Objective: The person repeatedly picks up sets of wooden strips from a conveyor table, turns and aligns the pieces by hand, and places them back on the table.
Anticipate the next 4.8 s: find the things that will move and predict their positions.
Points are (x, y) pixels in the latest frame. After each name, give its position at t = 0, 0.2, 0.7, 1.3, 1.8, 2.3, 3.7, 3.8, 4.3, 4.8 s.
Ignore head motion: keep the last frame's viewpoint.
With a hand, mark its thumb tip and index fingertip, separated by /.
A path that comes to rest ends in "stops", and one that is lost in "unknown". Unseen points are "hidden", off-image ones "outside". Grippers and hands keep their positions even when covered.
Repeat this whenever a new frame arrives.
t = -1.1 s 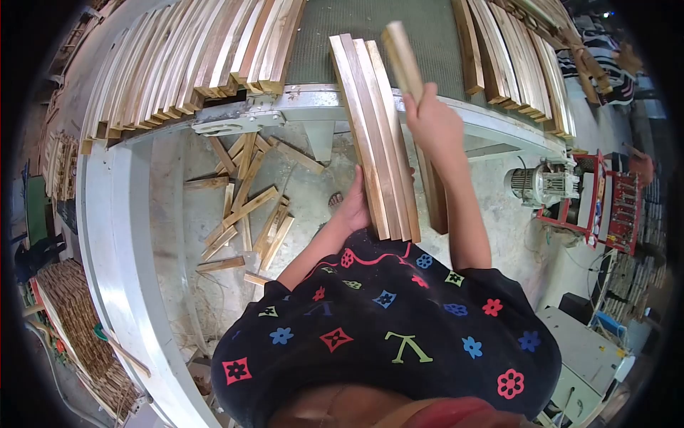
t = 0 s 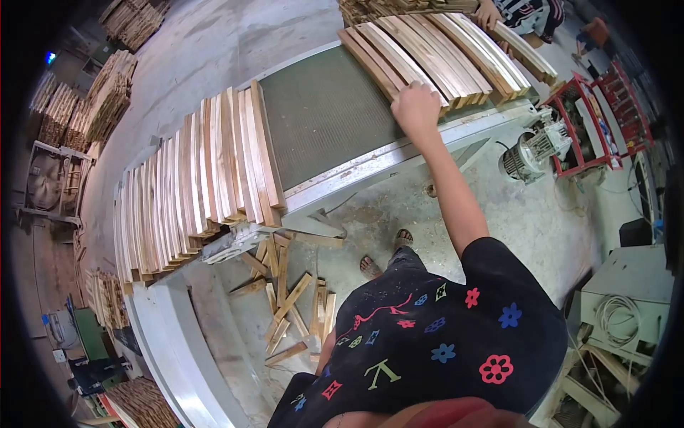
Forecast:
bundle of wooden strips with a knot hole: hidden hidden hidden hidden (334, 205) (348, 230) (342, 227) (341, 228) (327, 225) (312, 232)
pair of wooden strips: hidden hidden hidden hidden (320, 213) (336, 237) (330, 235) (329, 236) (314, 235) (296, 244)
left hand: (330, 316)/(340, 322) (329, 296)/(338, 298) (336, 310)/(344, 313) (323, 310)/(334, 309) (329, 233)/(372, 214) (328, 259)/(367, 246) (330, 255)/(362, 241) (330, 255)/(362, 241) (300, 248)/(331, 228) (270, 241)/(294, 219)
right hand: (395, 105)/(408, 100) (402, 103)/(414, 79) (380, 94)/(404, 73) (381, 92)/(401, 74) (361, 244)/(378, 207) (360, 223)/(361, 204) (341, 234)/(344, 189) (340, 235)/(343, 190) (347, 198)/(329, 180) (352, 244)/(331, 195)

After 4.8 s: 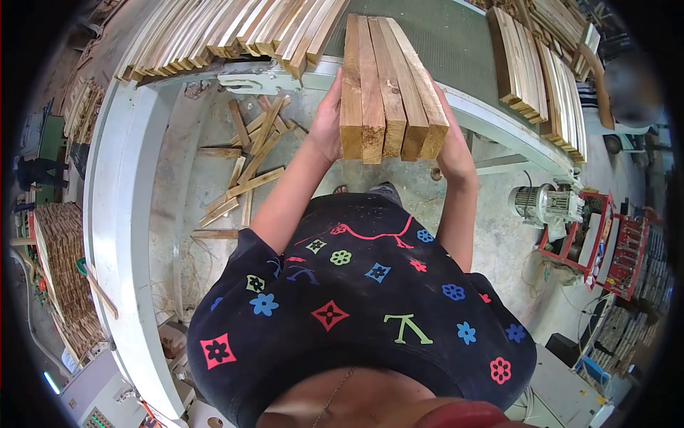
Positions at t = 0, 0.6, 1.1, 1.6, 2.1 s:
bundle of wooden strips with a knot hole: (387, 86) (385, 140) (394, 136) (391, 118) (395, 122)
pair of wooden strips: (361, 86) (364, 128) (386, 80) (424, 124) (416, 121)
left hand: (332, 71)/(378, 64) (347, 158)/(392, 165) (366, 146)/(406, 160) (374, 129)/(411, 146) (371, 135)/(400, 146)
right hand: (430, 113)/(425, 73) (366, 163)/(340, 136) (352, 111)/(344, 83) (420, 66)/(431, 82) (406, 83)/(414, 88)

